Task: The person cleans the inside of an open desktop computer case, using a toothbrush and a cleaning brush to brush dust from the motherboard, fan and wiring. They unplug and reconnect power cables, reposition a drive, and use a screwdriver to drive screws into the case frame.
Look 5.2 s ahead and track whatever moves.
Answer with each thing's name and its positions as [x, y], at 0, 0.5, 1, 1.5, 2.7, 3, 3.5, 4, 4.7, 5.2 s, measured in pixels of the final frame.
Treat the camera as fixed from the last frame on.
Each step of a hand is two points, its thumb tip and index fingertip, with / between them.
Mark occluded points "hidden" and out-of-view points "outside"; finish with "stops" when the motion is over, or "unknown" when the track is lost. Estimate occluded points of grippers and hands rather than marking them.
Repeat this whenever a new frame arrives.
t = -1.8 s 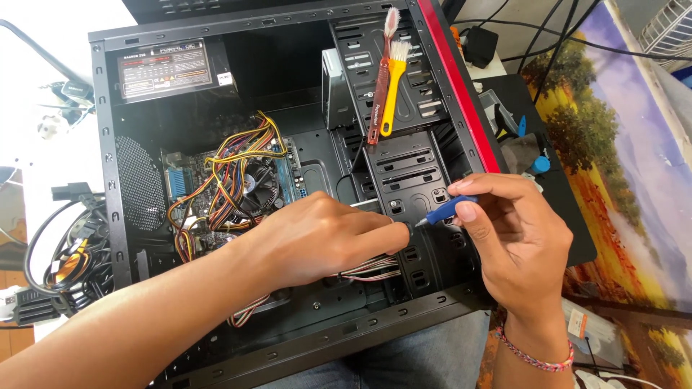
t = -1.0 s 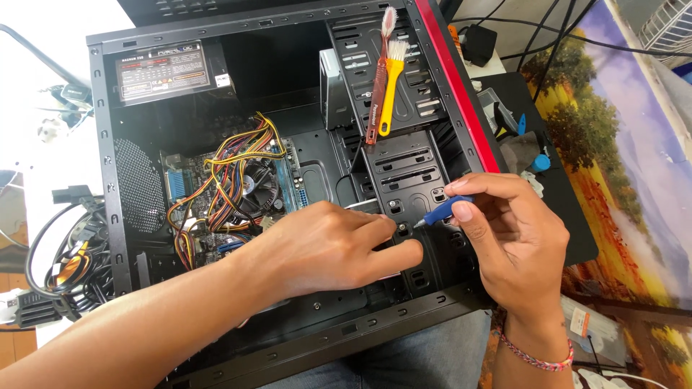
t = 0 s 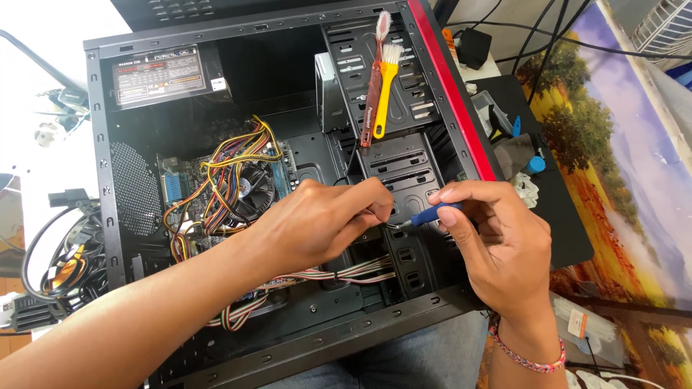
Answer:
blue-handled screwdriver: [429, 215] [429, 214] [429, 214] [435, 201] [407, 218] [411, 220] [413, 221] [403, 212] [413, 227] [413, 227]
metal tweezers: [368, 216] [367, 214] [371, 216] [368, 210] [347, 192] [346, 191] [350, 194] [357, 196] [454, 159] [501, 152]
dark grey cloth: [515, 155] [515, 155] [515, 155] [515, 155] [515, 155] [515, 155] [515, 155] [515, 155] [515, 155] [529, 183]
left hand: [375, 221]/[377, 206] [369, 220]/[373, 207] [369, 216]/[364, 201] [367, 212]/[360, 198] [364, 201]/[355, 189] [364, 202]/[357, 191] [369, 204]/[356, 195] [370, 206]/[360, 191] [455, 168]/[451, 153] [501, 160]/[501, 146]
right hand: [444, 209]/[450, 194] [445, 208]/[449, 195] [447, 207]/[452, 193] [454, 202]/[461, 187] [417, 228]/[430, 214] [409, 237]/[418, 207] [407, 235]/[415, 220] [418, 224]/[427, 211] [522, 169]/[529, 165] [505, 179]/[510, 172]

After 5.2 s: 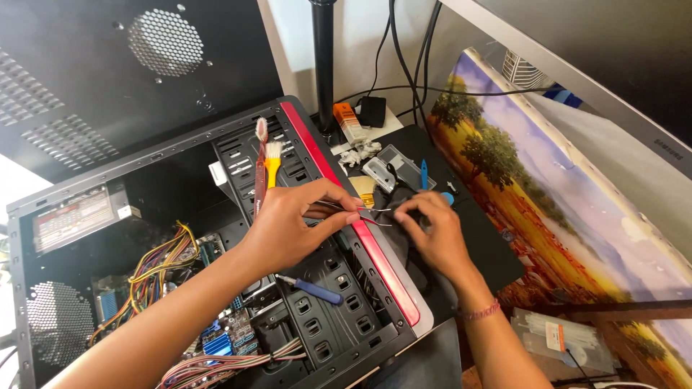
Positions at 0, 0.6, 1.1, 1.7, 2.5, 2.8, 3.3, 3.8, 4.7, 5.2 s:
blue-handled screwdriver: [311, 289] [311, 289] [311, 289] [311, 289] [311, 289] [311, 289] [315, 282] [373, 240] [372, 247] [377, 246]
metal tweezers: [348, 211] [368, 204] [387, 170] [388, 170] [371, 174] [315, 199] [258, 263] [259, 267] [300, 275] [301, 258]
dark grey cloth: [402, 221] [417, 267] [426, 265] [426, 265] [426, 265] [426, 265] hidden hidden hidden hidden
left hand: [349, 218]/[348, 205] [374, 211]/[375, 196] [393, 177]/[392, 166] [397, 179]/[395, 169] [379, 183]/[374, 161] [317, 206]/[302, 165] [261, 274]/[254, 255] [271, 280]/[263, 266] [301, 283]/[298, 267] [301, 269]/[307, 252]
right hand: [398, 218]/[402, 210] [385, 231]/[387, 228] [423, 173]/[421, 165] [426, 182]/[420, 180] [425, 190]/[423, 183] [393, 199]/[392, 184] [306, 305]/[313, 288] [350, 253]/[366, 236] [346, 257]/[355, 243] [354, 252]/[369, 236]

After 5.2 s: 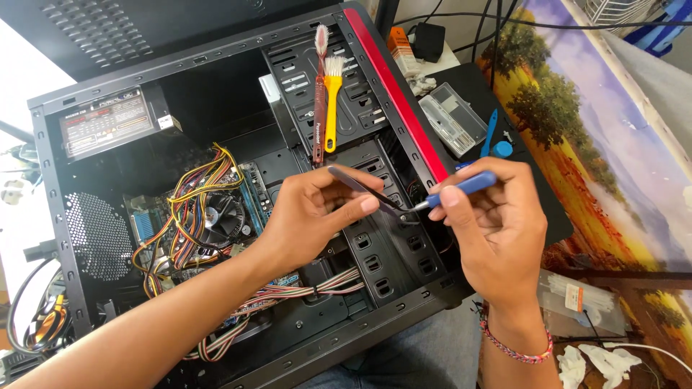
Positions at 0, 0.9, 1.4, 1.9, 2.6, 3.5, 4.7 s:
blue-handled screwdriver: [458, 189] [449, 196] [437, 207] [435, 207] [437, 204] [418, 206] [424, 202]
metal tweezers: [371, 193] [369, 208] [369, 204] [376, 209] [384, 223] [377, 206] [386, 217]
left hand: [372, 205]/[377, 188] [371, 221]/[370, 202] [375, 214]/[368, 199] [381, 220]/[375, 204] [381, 232]/[381, 219] [384, 215]/[379, 200] [392, 225]/[382, 210]
right hand: [449, 190]/[467, 173] [437, 200]/[443, 186] [420, 206]/[432, 191] [419, 208]/[429, 192] [411, 207]/[426, 180] [416, 206]/[419, 187] [425, 201]/[429, 180]

